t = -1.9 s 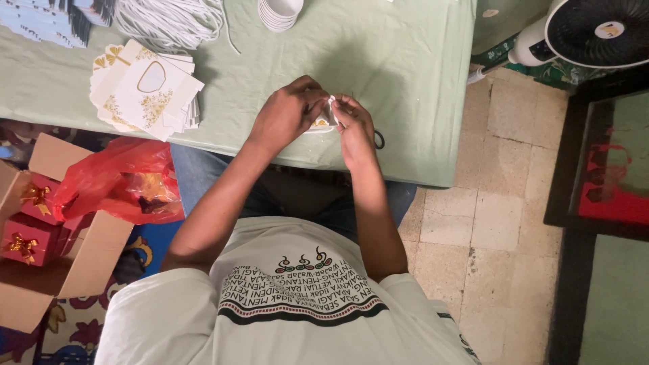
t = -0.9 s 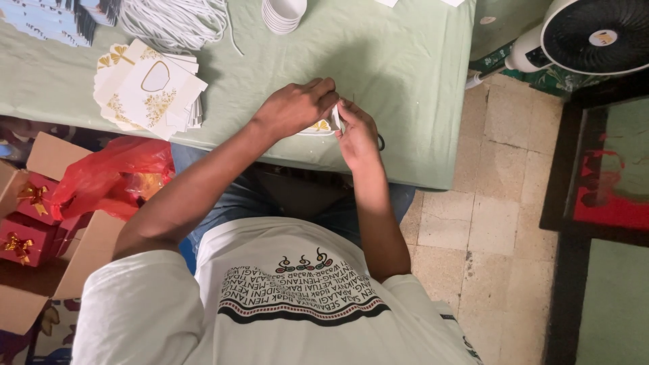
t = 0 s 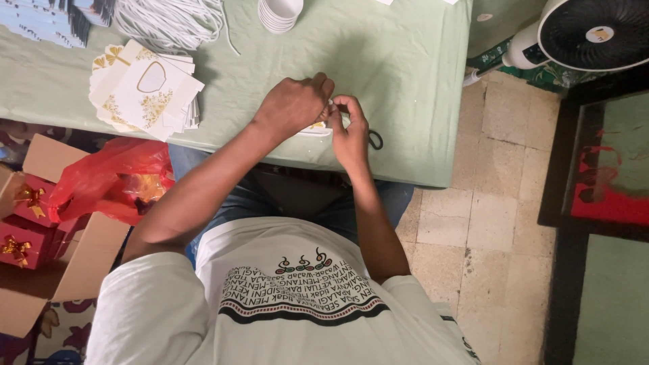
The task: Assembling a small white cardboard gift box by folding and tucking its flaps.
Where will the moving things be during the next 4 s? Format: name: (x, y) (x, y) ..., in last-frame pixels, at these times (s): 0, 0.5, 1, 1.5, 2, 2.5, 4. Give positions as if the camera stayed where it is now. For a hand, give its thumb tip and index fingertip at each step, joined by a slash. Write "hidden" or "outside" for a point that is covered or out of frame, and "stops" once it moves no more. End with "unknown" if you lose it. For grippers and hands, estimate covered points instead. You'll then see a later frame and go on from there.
left hand: (319, 100)/(319, 98) (316, 109)/(311, 108) (323, 109)/(323, 107) (321, 114)/(319, 106) (310, 110)/(314, 88) (310, 144)/(299, 110) (300, 134)/(295, 104)
right hand: (334, 109)/(331, 102) (333, 108)/(332, 104) (331, 109)/(329, 105) (333, 108)/(331, 105) (344, 117)/(340, 107) (330, 132)/(325, 126) (339, 128)/(338, 130)

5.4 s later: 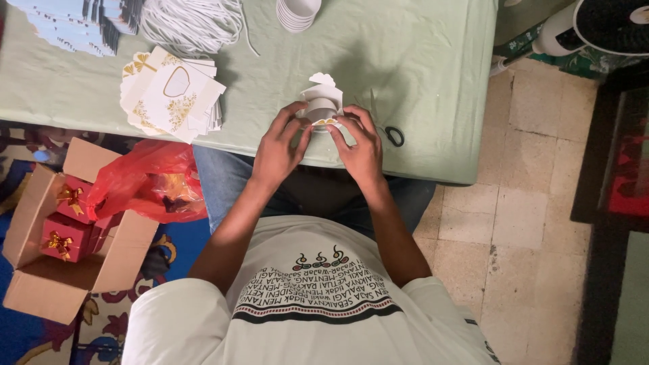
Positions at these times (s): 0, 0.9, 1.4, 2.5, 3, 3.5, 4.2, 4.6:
left hand: (312, 126)/(309, 125) (322, 123)/(328, 122) (324, 127)/(325, 124) (316, 114)/(309, 115) (315, 110)/(294, 88) (318, 116)/(306, 89) (301, 96)/(312, 90) (322, 120)/(312, 97)
right hand: (328, 127)/(333, 118) (335, 122)/(343, 108) (324, 127)/(330, 116) (326, 113)/(336, 109) (324, 108)/(345, 93) (322, 110)/(334, 83) (322, 103)/(328, 94) (324, 107)/(326, 96)

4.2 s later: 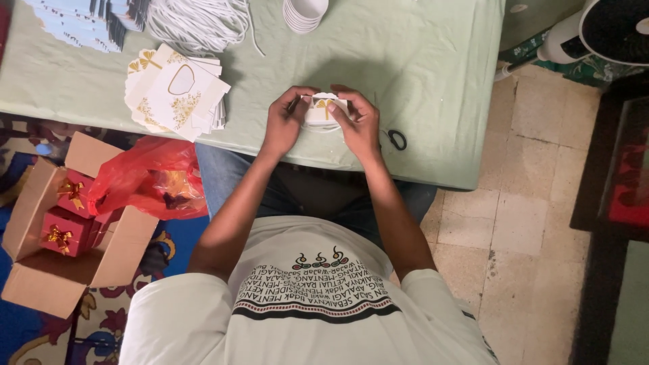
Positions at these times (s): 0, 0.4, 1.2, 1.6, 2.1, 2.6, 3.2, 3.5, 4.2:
left hand: (307, 97)/(317, 91) (327, 122)/(318, 98) (327, 109)/(320, 96) (325, 99)/(321, 94) (328, 103)/(323, 98) (325, 104)/(328, 101) (341, 111)/(332, 105) (338, 114)/(315, 107) (329, 118)/(334, 115)
right hand: (327, 105)/(333, 95) (329, 108)/(331, 97) (334, 99)/(333, 84) (340, 90)/(331, 82) (337, 93)/(332, 89) (338, 95)/(338, 89) (344, 92)/(338, 72) (354, 103)/(338, 80) (334, 127)/(343, 84)

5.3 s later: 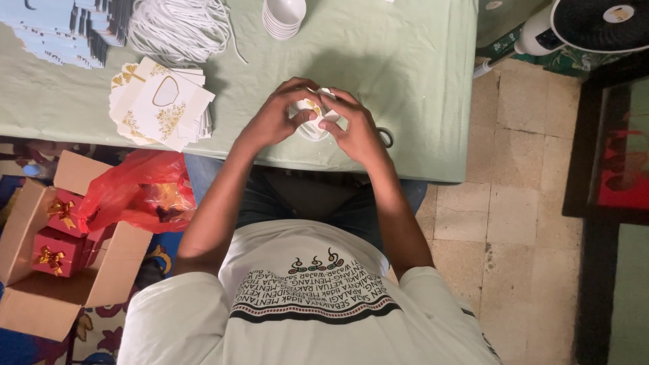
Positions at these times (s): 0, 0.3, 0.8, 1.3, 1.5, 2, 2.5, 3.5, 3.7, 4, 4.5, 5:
left hand: (317, 115)/(321, 104) (317, 115)/(321, 105) (316, 116)/(318, 103) (311, 114)/(322, 94) (310, 116)/(315, 98) (314, 117)/(322, 101) (316, 119)/(327, 104) (322, 116)/(316, 110) (321, 115)/(313, 111) (323, 118)/(314, 118) stops
right hand: (321, 124)/(318, 96) (317, 124)/(323, 103) (313, 135)/(323, 113) (335, 119)/(336, 105) (333, 119)/(333, 106) (328, 118)/(327, 109) (329, 119)/(326, 106) (321, 92)/(318, 80) (323, 94)/(317, 86) (323, 96)/(318, 88) (322, 101)/(317, 92) (326, 107)/(315, 100)

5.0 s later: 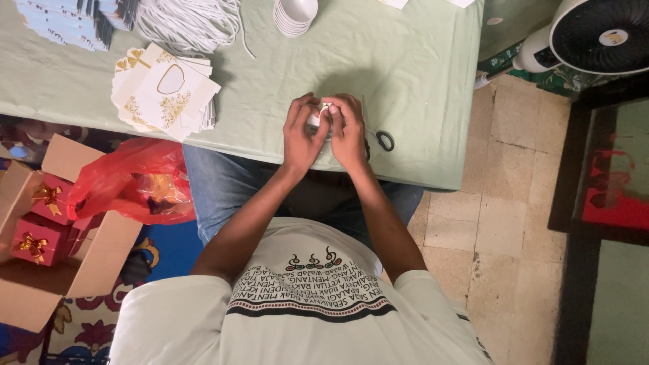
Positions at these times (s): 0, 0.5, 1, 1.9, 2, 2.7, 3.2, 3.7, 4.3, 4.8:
left hand: (326, 111)/(318, 117) (325, 111)/(317, 118) (327, 110)/(323, 111) (319, 108)/(327, 108) (319, 109)/(328, 106) (327, 102)/(335, 98) (330, 100)/(333, 96) (331, 101)/(336, 102) (334, 101)/(338, 103) (337, 99)/(343, 79)
right hand: (334, 106)/(324, 98) (332, 108)/(323, 100) (332, 115)/(330, 107) (330, 116)/(332, 106) (332, 115)/(331, 106) (332, 114)/(330, 106) (334, 114)/(331, 108) (335, 117)/(328, 112) (325, 121)/(326, 111) (326, 121)/(327, 114)

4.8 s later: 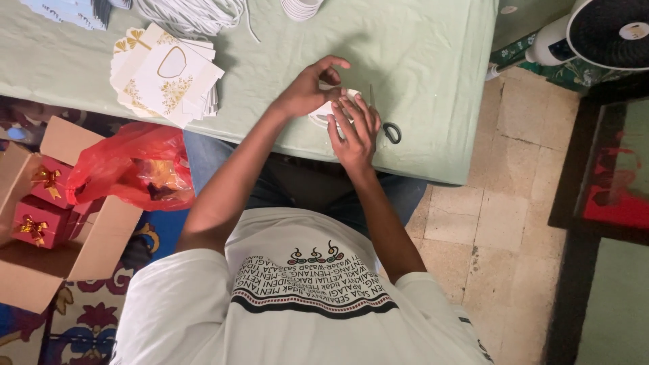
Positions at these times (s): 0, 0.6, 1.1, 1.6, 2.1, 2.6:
left hand: (344, 91)/(350, 69) (335, 97)/(333, 77) (339, 99)/(335, 79) (323, 106)/(308, 88) (321, 123)/(328, 106) (318, 91)/(325, 92)
right hand: (331, 113)/(332, 106) (346, 103)/(360, 87) (349, 102)/(359, 85) (348, 116)/(372, 104) (365, 123)/(370, 99) (356, 97)/(363, 92)

